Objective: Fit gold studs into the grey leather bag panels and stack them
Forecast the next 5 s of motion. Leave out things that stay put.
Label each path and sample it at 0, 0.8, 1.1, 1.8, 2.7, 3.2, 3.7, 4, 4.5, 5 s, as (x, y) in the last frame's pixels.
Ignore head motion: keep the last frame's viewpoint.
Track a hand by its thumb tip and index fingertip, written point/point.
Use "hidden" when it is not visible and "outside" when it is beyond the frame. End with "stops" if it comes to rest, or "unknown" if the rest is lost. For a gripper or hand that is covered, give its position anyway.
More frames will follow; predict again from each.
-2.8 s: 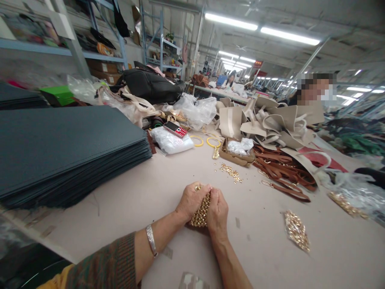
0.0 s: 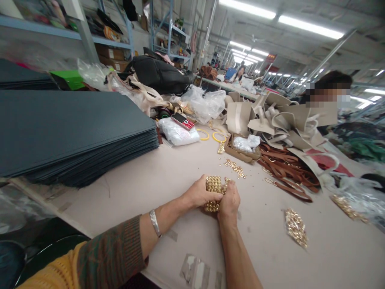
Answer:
block of gold studs: (212, 193) (214, 191) (213, 189) (212, 188) (211, 184) stops
strip of gold studs: (224, 189) (229, 188) (227, 189) (229, 186) (226, 184) (230, 183) (226, 186) stops
left hand: (222, 197)/(216, 182) (225, 199)/(214, 177) (224, 198)/(212, 175) (223, 197)/(212, 174) (220, 192)/(213, 171) (218, 188)/(208, 169) (219, 191)/(211, 169) (218, 186)/(209, 170) stops
right hand: (232, 181)/(223, 180) (237, 183)/(226, 187) (235, 180)/(227, 186) (225, 180)/(225, 185) (219, 192)/(223, 182) (219, 188)/(229, 176) (218, 196)/(223, 179) (222, 194)/(225, 179) (220, 194)/(225, 179) (217, 196)/(223, 179)

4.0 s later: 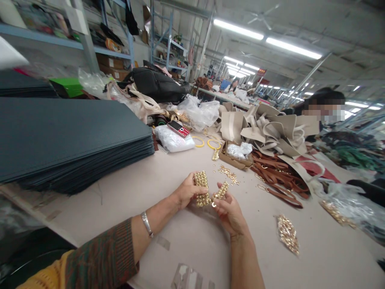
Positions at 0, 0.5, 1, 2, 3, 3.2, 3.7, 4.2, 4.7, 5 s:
block of gold studs: (202, 188) (203, 188) (202, 189) (208, 199) (203, 202) (203, 202) (204, 202) (203, 199) stops
left hand: (211, 192)/(203, 176) (211, 191)/(204, 176) (211, 194)/(204, 174) (218, 198)/(214, 189) (212, 187)/(209, 192) (213, 188)/(210, 192) (217, 192)/(211, 191) (214, 186)/(208, 186) (211, 182)/(207, 185) (211, 182)/(208, 186)
right hand: (215, 200)/(218, 185) (213, 200)/(218, 185) (210, 202)/(216, 186) (222, 189)/(217, 186) (215, 188)/(209, 189) (216, 189)/(210, 187) (221, 189)/(213, 187) (214, 191)/(213, 183) (207, 192)/(205, 186) (210, 191)/(205, 187)

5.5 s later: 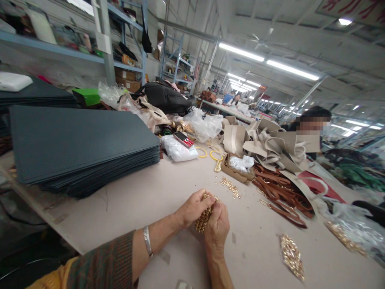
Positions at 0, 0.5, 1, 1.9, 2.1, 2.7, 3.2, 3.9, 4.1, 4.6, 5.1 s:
block of gold studs: (204, 214) (202, 214) (208, 211) (207, 207) (208, 207) (208, 204) (209, 206) (209, 204) (205, 200) (191, 179) (189, 178)
strip of gold studs: hidden hidden (223, 202) (219, 207) (223, 207) (224, 207) (228, 212) (235, 215) (239, 216) (230, 203) (186, 210)
left hand: (217, 198)/(213, 201) (215, 195)/(211, 199) (221, 213)/(215, 197) (219, 205)/(212, 193) (220, 217)/(212, 192) (215, 223)/(211, 190) (219, 223)/(211, 190) (218, 217)/(209, 188) (214, 206)/(205, 184) (192, 180)/(185, 170) (186, 175)/(182, 168)
right hand: (217, 204)/(209, 199) (215, 201)/(210, 199) (224, 201)/(217, 210) (225, 200)/(215, 205) (228, 200)/(217, 208) (227, 201)/(217, 207) (235, 200)/(225, 199) (241, 202)/(233, 203) (242, 202)/(236, 203) (222, 201)/(216, 201) (190, 214)/(188, 206)

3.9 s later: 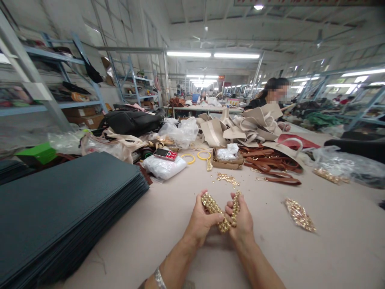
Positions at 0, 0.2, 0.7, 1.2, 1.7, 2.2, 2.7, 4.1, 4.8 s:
block of gold studs: (212, 208) (207, 205) (187, 191) (185, 190) (196, 184) (190, 158) stops
strip of gold studs: (235, 209) (240, 208) (226, 200) (192, 226) (193, 226) stops
small clear bag of gold rivets: (300, 215) (300, 215) (300, 215) (300, 215) (300, 215) (300, 215) (300, 215) (249, 188) (235, 190)
left hand: (223, 217)/(207, 192) (216, 209)/(201, 190) (187, 192)/(178, 185) (181, 189)/(174, 184) (185, 186)/(186, 181) (180, 186)/(181, 187) (189, 187)/(188, 186) (261, 190)/(255, 186) (240, 171)/(240, 177)
right hand: (239, 192)/(233, 195) (239, 191)/(235, 194) (221, 199)/(217, 201) (200, 226)/(195, 219) (193, 187)/(193, 179) (190, 155)/(193, 150) (218, 190)/(215, 187) (255, 191)/(257, 178) (245, 175)/(242, 177)

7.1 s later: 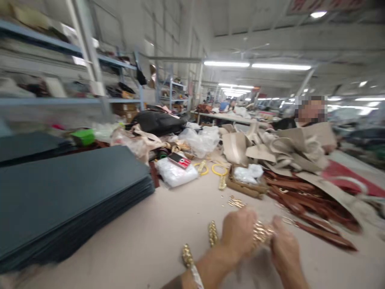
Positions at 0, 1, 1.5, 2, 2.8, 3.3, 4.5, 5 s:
small clear bag of gold rivets: (260, 233) (254, 224) (254, 227) (255, 232) (259, 228) (257, 186) hidden hidden
left hand: (258, 211)/(257, 224) (258, 224)/(258, 219) (257, 226)/(259, 222) (258, 220)/(257, 220) (254, 217)/(262, 219) (242, 205)/(243, 200) outside (207, 266)/(217, 270)
right hand: (259, 213)/(253, 226) (260, 225)/(261, 219) (261, 225)/(261, 219) (258, 228)/(258, 219) (264, 224)/(261, 221) (263, 186)/(262, 192) unknown

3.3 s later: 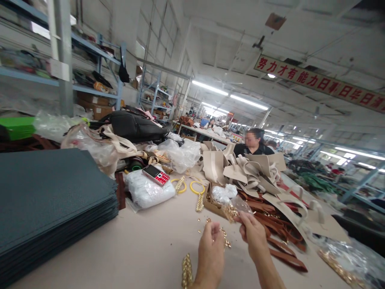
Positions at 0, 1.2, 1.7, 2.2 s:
left hand: (220, 233)/(221, 227) outside outside outside

